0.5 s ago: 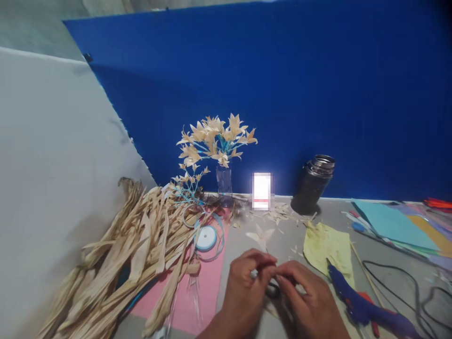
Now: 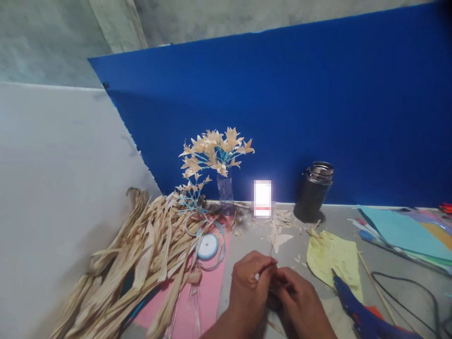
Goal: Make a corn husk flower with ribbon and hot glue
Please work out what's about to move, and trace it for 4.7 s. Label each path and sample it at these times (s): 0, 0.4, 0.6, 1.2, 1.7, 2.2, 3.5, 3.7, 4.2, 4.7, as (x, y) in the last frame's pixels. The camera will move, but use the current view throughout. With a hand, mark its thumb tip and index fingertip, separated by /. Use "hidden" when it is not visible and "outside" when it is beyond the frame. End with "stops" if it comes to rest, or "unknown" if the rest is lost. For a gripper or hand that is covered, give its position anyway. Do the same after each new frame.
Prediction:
corn husk flower on thin stem: (278, 239) (385, 191) (344, 185) (343, 198) (342, 214) stops
thin corn husk strip: hidden hidden hidden hidden hidden hidden hidden (282, 280) (280, 292) (276, 283)
left hand: (271, 266)/(281, 268) (264, 265)/(271, 269) (251, 264)/(256, 274) (250, 288)/(249, 296) (240, 286)/(245, 305) (225, 257)/(232, 255) (259, 260)/(257, 263) (279, 285)/(271, 288) (281, 298)/(279, 310) (279, 302)/(275, 313)
right hand: (273, 278)/(270, 285) (330, 261)/(328, 264) (363, 249)/(361, 255) unknown

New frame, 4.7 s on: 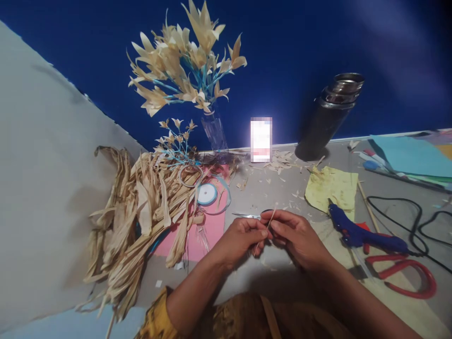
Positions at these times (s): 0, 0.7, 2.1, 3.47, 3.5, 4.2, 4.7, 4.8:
thin corn husk strip: (271, 219) (261, 223) (265, 226) (264, 224) (264, 225) (260, 220) (257, 220) (257, 220)
left hand: (274, 234)/(271, 241) (256, 220)/(262, 222) (262, 230)/(267, 234) (262, 226)/(270, 229) (262, 227)/(271, 229) (258, 218)/(253, 219) (247, 214)/(246, 211) (248, 215)/(251, 207)
right hand: (269, 223)/(262, 222) (266, 227)/(262, 229) (265, 224)/(267, 230) (266, 228)/(263, 234) (265, 228)/(264, 235) (266, 221)/(264, 224) (268, 222)/(268, 222) (268, 222)/(268, 223)

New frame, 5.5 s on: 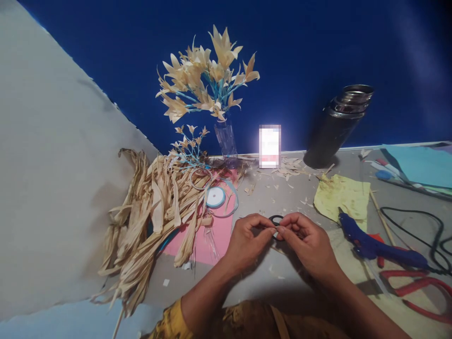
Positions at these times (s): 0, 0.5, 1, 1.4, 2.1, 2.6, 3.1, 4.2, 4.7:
thin corn husk strip: (275, 232) (271, 224) (277, 228) (273, 227) (268, 226) (272, 228) (271, 227) (267, 226) hidden
left hand: (272, 230)/(277, 233) (258, 222)/(263, 219) (272, 229)/(275, 232) (265, 229)/(270, 230) (272, 232)/(265, 225) (278, 227)/(270, 231) (268, 223)/(264, 230) (268, 219)/(258, 231) (271, 225)/(261, 235)
right hand: (278, 227)/(281, 229) (284, 222)/(286, 226) (284, 224)/(286, 226) (283, 224)/(280, 224) (270, 227)/(269, 228) (273, 227)/(274, 229) (275, 230)/(275, 238) (272, 226)/(268, 230) (267, 234)/(266, 239)

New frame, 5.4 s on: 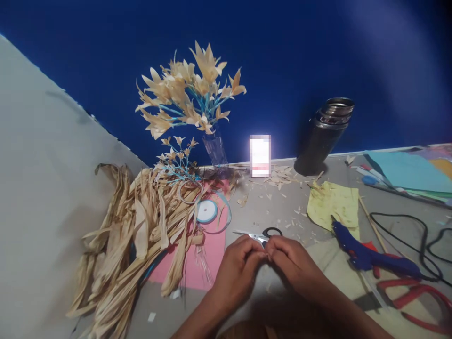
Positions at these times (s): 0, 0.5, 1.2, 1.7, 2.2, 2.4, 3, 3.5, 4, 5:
left hand: (263, 252)/(264, 260) (267, 238)/(264, 257) (271, 244)/(267, 254) (270, 246)/(268, 244) (265, 245)/(259, 246) (265, 244)/(260, 248) (266, 243)/(257, 244) (282, 248)/(274, 247) (270, 236)/(262, 239) (265, 235)/(258, 239)
right hand: (267, 249)/(271, 263) (264, 243)/(264, 246) (268, 245)/(267, 246) (268, 243)/(276, 242) (266, 243)/(265, 251) (264, 255)/(265, 259) (276, 232)/(273, 241) (272, 241)/(272, 242) (295, 190)/(293, 193) (280, 171)/(282, 169)

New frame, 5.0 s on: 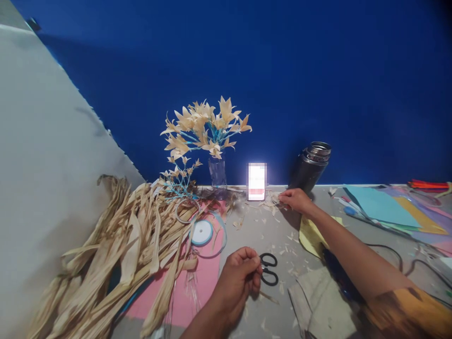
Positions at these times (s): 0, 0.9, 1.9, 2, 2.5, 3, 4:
small corn husk piece: (278, 199) (274, 236) (266, 257) (265, 257) stops
left hand: (264, 257)/(256, 263) (265, 244)/(257, 248) (262, 250)/(254, 250) (261, 249)/(253, 249) (264, 252)/(256, 253) (260, 251)/(251, 254) (262, 254)/(257, 257)
right hand: (275, 196)/(276, 194) (278, 238)/(274, 240) (271, 254)/(267, 254) (270, 254)/(267, 254) (270, 256)/(272, 257) (274, 262)/(265, 264) (264, 260)/(266, 265)

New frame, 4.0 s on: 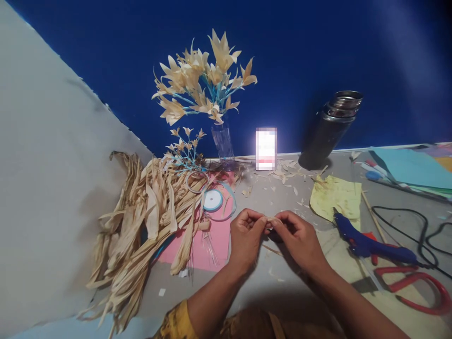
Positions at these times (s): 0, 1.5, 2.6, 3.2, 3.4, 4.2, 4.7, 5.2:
small corn husk piece: (269, 221) (261, 225) (275, 238) (268, 226) (275, 229) (293, 201) stops
left hand: (268, 217)/(263, 220) (274, 227)/(267, 226) (278, 232)/(277, 236) (275, 224)/(271, 226) (274, 224)/(271, 225) (274, 222)/(268, 224) (271, 222)/(267, 225) (264, 214)/(260, 221)
right hand: (270, 221)/(272, 226) (278, 227)/(275, 232) (283, 227)/(280, 236) (284, 224)/(281, 226) (279, 230)/(276, 229) (291, 215)/(287, 216) (273, 229)/(268, 233) (331, 195)/(329, 200)

